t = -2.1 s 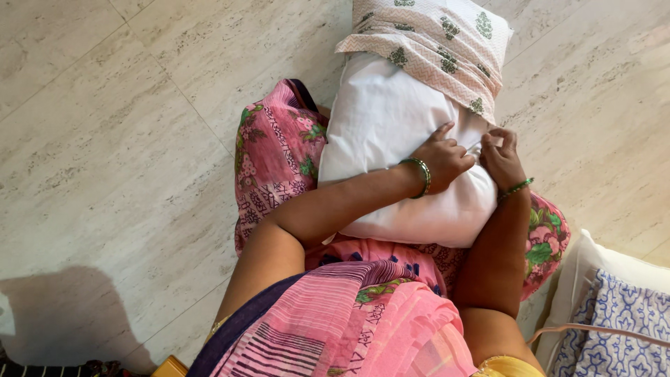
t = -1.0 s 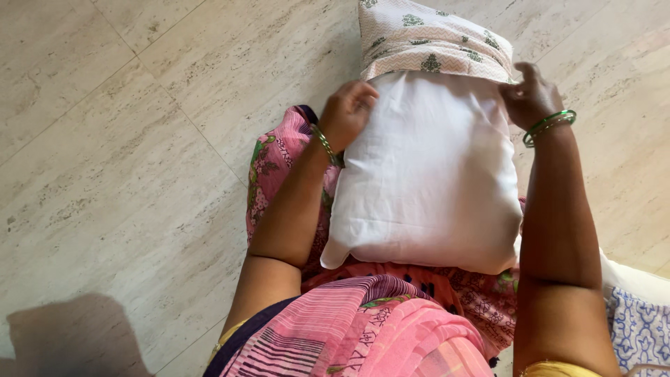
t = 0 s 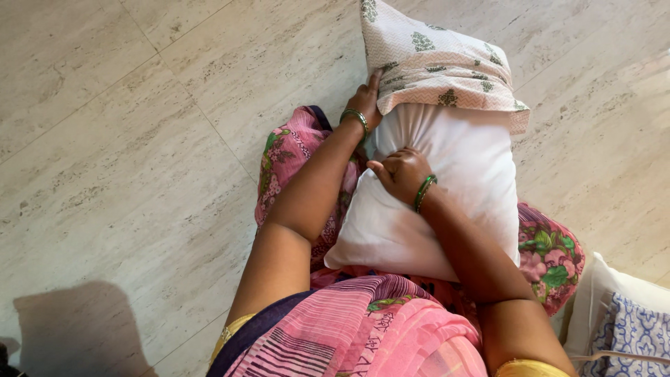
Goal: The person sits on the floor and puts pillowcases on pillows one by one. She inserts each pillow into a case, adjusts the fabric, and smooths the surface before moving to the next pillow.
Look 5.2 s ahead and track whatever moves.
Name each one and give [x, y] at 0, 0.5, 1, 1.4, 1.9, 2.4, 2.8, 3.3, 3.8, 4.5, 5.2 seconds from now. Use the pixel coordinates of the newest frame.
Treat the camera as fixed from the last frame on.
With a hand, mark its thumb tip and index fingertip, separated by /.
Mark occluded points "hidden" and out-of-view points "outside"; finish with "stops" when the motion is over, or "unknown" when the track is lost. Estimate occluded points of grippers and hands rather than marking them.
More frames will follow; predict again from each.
white pillow: [438, 152] [439, 143] [433, 153] [439, 148] [429, 150] [429, 153] [433, 146] [442, 147] [432, 133] [424, 152] [413, 139]
cream pillowcase with green motifs: [442, 65] [434, 47] [433, 53] [448, 49] [448, 49] [468, 56] [464, 37] [465, 18] [450, 18] [411, 33] [390, 18]
left hand: [380, 108]/[379, 66] [358, 56]/[354, 35] [366, 80]/[354, 62] [396, 102]/[388, 82] [485, 184]/[502, 176] [468, 197]/[483, 193] [470, 209]/[486, 206] [432, 135]/[444, 126] [351, 85]/[345, 72] [373, 74]/[355, 31] [300, 32]/[306, 33]
right hand: [370, 165]/[388, 178] [362, 194]/[388, 203] [362, 168]/[380, 176] [420, 143]/[425, 138] [503, 175]/[494, 169] [498, 136]/[527, 122] [513, 102]/[512, 106] [529, 94]/[540, 86] [360, 127]/[365, 120] [359, 146]/[373, 157] [356, 170]/[369, 183]

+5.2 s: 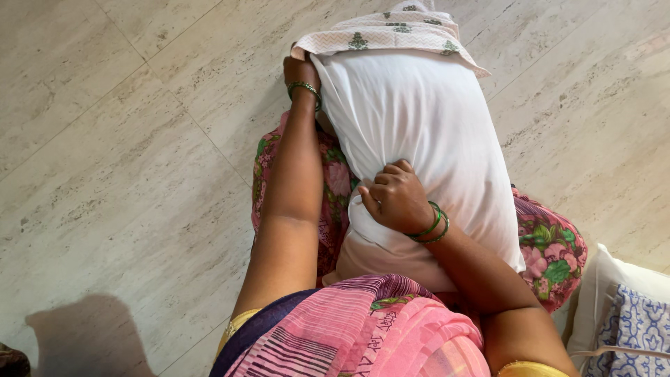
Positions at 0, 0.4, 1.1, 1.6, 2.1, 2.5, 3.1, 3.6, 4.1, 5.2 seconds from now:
white pillow: [419, 162] [417, 170] [516, 177] [466, 115] [453, 115] [457, 124] [476, 141] stops
cream pillowcase with green motifs: [387, 34] [341, 28] [277, 52] [290, 49] [302, 37] [314, 37] [468, 57] [487, 104] [470, 113] [484, 119]
left hand: [298, 50]/[304, 51] [258, 61]/[273, 59] [213, 79]/[217, 77] [237, 67]/[241, 60] [259, 61]/[264, 57] [279, 61]/[287, 53] [385, 45]/[427, 41] [398, 47]/[406, 40] [371, 101]/[349, 89] [422, 205]/[427, 199]
right hand: [362, 191]/[376, 202] [381, 192]/[388, 199] [512, 127]/[512, 156] [479, 174]/[494, 187] [403, 177]/[398, 199] [385, 176]/[379, 193] [466, 138]/[511, 112] [642, 96]/[649, 91] [508, 162]/[531, 161] [449, 215]/[469, 166]

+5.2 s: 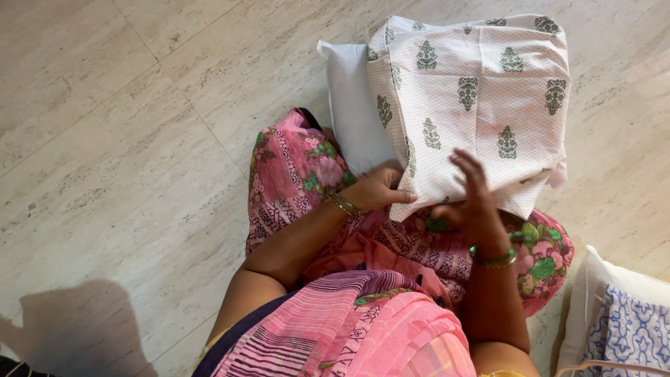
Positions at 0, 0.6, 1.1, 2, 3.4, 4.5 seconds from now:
cream pillowcase with green motifs: [471, 113] [453, 133] [419, 146] [424, 167] [452, 155] [431, 154]
left hand: [412, 199]/[418, 194] [362, 117]/[356, 124] [319, 69]/[312, 64] [309, 68]/[301, 67] [369, 86]/[352, 78] [363, 281]/[390, 244]
right hand: [437, 208]/[457, 160] [439, 254]/[406, 246] [430, 274]/[409, 274] [506, 306]/[476, 295] [546, 92]/[567, 89] [507, 206]/[508, 197]

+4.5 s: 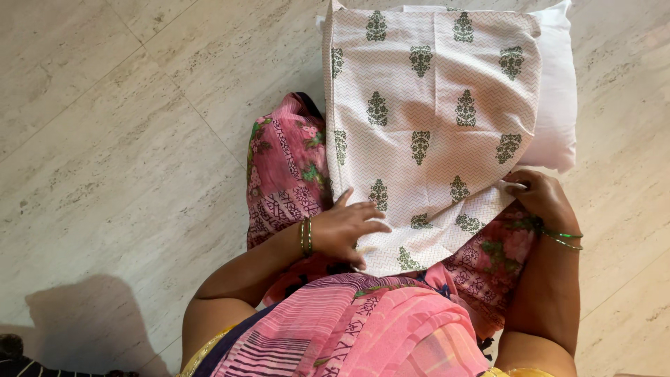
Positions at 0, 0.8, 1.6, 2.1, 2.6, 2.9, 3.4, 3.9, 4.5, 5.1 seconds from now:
cream pillowcase with green motifs: [429, 136] [472, 135] [461, 138] [484, 148] [480, 100] [449, 61] [448, 57] [460, 78] [464, 97] [459, 94]
left hand: [361, 265]/[387, 228] [379, 228]/[404, 203] [416, 218]/[416, 193] [421, 232]/[431, 221] [368, 104]/[378, 98] [341, 58]/[342, 72] [357, 66]/[357, 88] [366, 130]/[371, 141] [386, 176]/[387, 187] [393, 186]/[396, 192]
right hand: [507, 187]/[508, 177] [643, 238]/[645, 233] [597, 213]/[600, 208] [635, 253]/[643, 247] [649, 76]/outside [552, 41]/[574, 20] [549, 85]/[560, 84] [585, 87]/[589, 85] [588, 103]/[590, 104] [578, 108]/[581, 109]

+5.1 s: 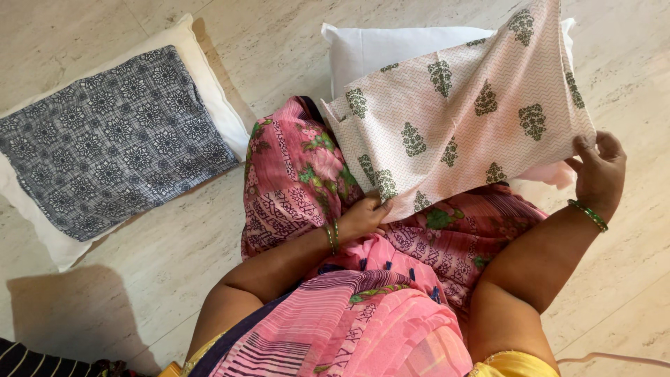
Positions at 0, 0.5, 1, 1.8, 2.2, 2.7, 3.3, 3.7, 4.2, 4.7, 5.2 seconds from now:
cream pillowcase with green motifs: [461, 115] [508, 48] [481, 103] [479, 114] [487, 112] [519, 78] [492, 85] [481, 92] [468, 100] [467, 96] [465, 95]
left hand: [392, 204]/[394, 209] [401, 26]/[420, 31] [381, 152]/[377, 153] [403, 119]/[400, 115] [407, 125]/[400, 125] [411, 24]/[419, 28] [409, 92]/[385, 74] [385, 104]/[370, 114] [393, 40]/[376, 41] [371, 21]/outside [439, 94]/[441, 65]
right hand: [578, 137]/[580, 137] outside/[667, 71] [588, 164]/[580, 169] [570, 172]/[566, 177] [597, 140]/[583, 141] outside [583, 102]/[590, 104] [589, 103]/[584, 113] [576, 80]/[594, 63] [584, 77]/[594, 55] [460, 89]/[474, 62]

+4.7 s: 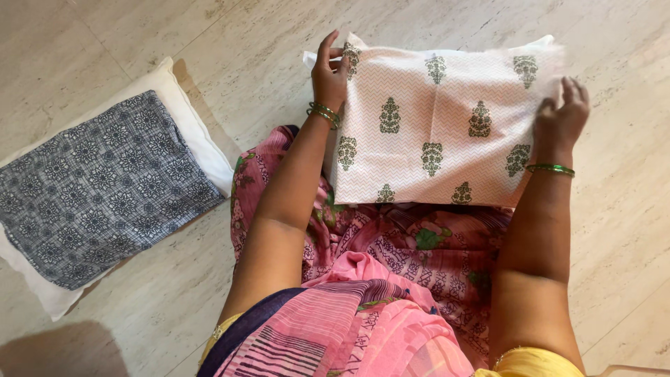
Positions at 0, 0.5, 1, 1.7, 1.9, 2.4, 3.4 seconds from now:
white pillow: [434, 124] [434, 124] [434, 124] [434, 124] [434, 124] [434, 124] [491, 138]
cream pillowcase with green motifs: [445, 124] [442, 124] [443, 128] [442, 132] [443, 132] [444, 136] [505, 138]
left hand: [348, 60]/[334, 36] [417, 124]/[417, 97] [361, 93]/[345, 67] [366, 158]/[345, 120] [372, 163]/[355, 127] [372, 165]/[355, 131] [411, 154]/[411, 126]
right hand: [551, 101]/[557, 82] [437, 119]/[447, 93] [511, 110]/[525, 94] [533, 122]/[557, 116] [544, 109]/[555, 91] [513, 108]/[537, 93] [480, 116]/[493, 96]

